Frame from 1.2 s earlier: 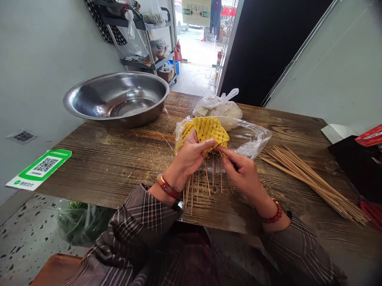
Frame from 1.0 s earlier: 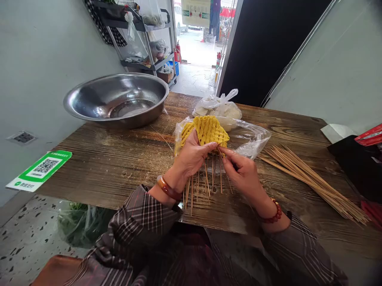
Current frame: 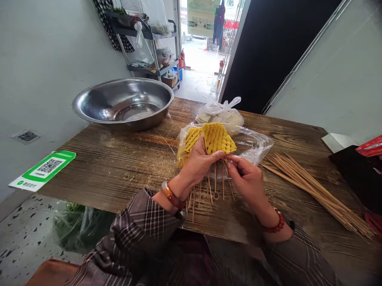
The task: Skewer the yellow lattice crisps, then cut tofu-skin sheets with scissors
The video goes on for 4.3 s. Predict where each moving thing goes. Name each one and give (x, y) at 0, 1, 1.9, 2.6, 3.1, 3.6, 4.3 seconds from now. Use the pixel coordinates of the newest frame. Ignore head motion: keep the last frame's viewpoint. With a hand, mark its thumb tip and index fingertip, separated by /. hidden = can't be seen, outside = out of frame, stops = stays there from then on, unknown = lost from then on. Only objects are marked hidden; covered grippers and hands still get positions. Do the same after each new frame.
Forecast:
right hand: (229, 164)/(223, 159) (229, 164)/(222, 160) (228, 162)/(226, 167) (225, 165)/(219, 158) (226, 164)/(219, 160) (226, 163)/(223, 166) (225, 162)/(226, 169)

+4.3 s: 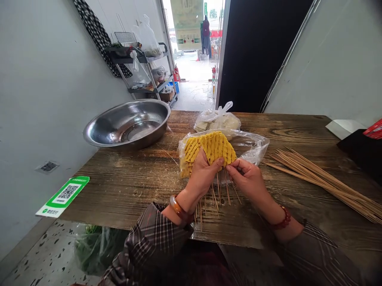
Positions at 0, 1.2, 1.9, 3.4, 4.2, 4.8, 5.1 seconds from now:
yellow lattice crisp on a bamboo skewer: (217, 148) (210, 149) (211, 150) (211, 153) (214, 152) stops
left hand: (228, 159)/(220, 147) (218, 152)/(213, 144) (219, 152)/(213, 144) (211, 148)/(210, 142) (214, 151)/(214, 144) (206, 145)/(208, 142) (210, 147)/(212, 143)
right hand: (226, 167)/(228, 174) (226, 170)/(220, 166) (228, 169)/(221, 167) (225, 172)/(222, 170) (227, 169)/(226, 173) stops

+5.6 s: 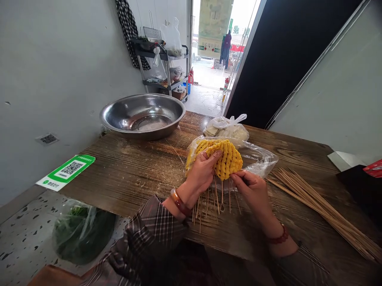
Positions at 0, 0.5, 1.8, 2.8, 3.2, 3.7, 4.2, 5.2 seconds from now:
yellow lattice crisp on a bamboo skewer: (226, 158) (221, 155) (225, 158) (223, 157) (225, 159) (227, 160) (223, 155) (255, 147)
left hand: (226, 151)/(225, 147) (218, 147)/(217, 143) (225, 151)/(224, 148) (221, 148)/(216, 145) (223, 150)/(219, 147) (226, 152)/(221, 149) (223, 149)/(219, 145) (201, 139)/(198, 132)
right hand: (232, 176)/(231, 180) (233, 178)/(228, 172) (231, 176)/(229, 178) (231, 177)/(228, 176) (232, 176)/(230, 179) (231, 176)/(231, 183) (232, 176)/(228, 174) (262, 167)/(256, 167)

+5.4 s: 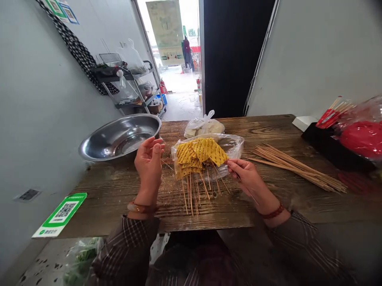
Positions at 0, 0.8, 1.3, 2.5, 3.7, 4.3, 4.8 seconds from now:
yellow lattice crisp on a bamboo skewer: (213, 151) (221, 153) (215, 154) (219, 152) (206, 151) (208, 149) (214, 150)
clear plastic bag of skewered crisps: (212, 153) (202, 159) (198, 159) stops
left hand: (160, 144)/(157, 138) (185, 154)/(178, 142) (176, 153)/(177, 154) (175, 150)/(176, 145) stops
right hand: (227, 161)/(225, 162) (227, 165)/(226, 165) (217, 163)/(217, 163) (231, 161)/(231, 164) (213, 161)/(217, 155) (217, 159)/(220, 153) (222, 165)/(221, 160)

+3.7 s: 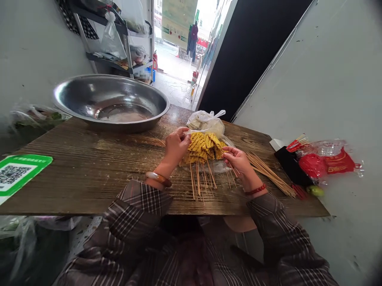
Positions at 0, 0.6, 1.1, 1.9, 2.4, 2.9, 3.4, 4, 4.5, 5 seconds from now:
yellow lattice crisp on a bamboo skewer: (201, 142) (201, 142) (201, 142) (198, 143) (198, 142) (217, 141) (216, 144) (221, 141) (217, 142) (216, 143)
left hand: (190, 135)/(190, 131) (190, 135)/(190, 131) (191, 135)/(190, 131) (188, 129)/(188, 128) (188, 129)/(188, 128) (187, 128)/(187, 127) (189, 128)/(188, 127) (190, 128)/(191, 123) stops
right hand: (222, 154)/(223, 149) (228, 153)/(227, 148) (223, 160)/(221, 155) (188, 164)/(195, 167) (201, 162)/(197, 156) (222, 159)/(220, 152) (226, 158)/(225, 152) (226, 151)/(226, 147) (226, 149)/(227, 145) (215, 159)/(215, 153)

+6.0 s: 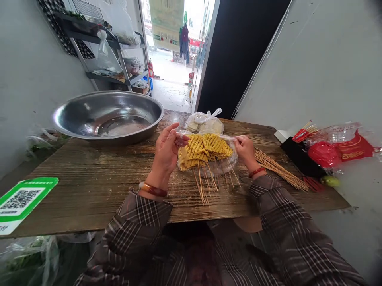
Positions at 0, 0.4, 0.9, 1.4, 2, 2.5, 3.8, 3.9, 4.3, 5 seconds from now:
clear plastic bag of skewered crisps: (209, 153) (210, 155) (209, 150) (211, 158) (214, 156) (214, 163) (231, 168) (223, 165) (224, 166) (212, 164)
left hand: (175, 129)/(179, 125) (178, 132)/(183, 125) (178, 132)/(183, 125) (169, 128)/(177, 121) (176, 132)/(181, 119) (177, 165)/(175, 146) (202, 160)/(189, 133) (192, 149)/(187, 133) (215, 150)/(218, 140) (216, 147)/(214, 157)
right hand: (233, 139)/(230, 140) (239, 142)/(236, 138) (232, 124)/(228, 127) (241, 142)/(235, 140) (250, 152)/(247, 151) (242, 160)/(240, 153) (261, 176)/(259, 177) (261, 173)/(258, 176) (238, 165)/(235, 168) (212, 157)/(212, 140)

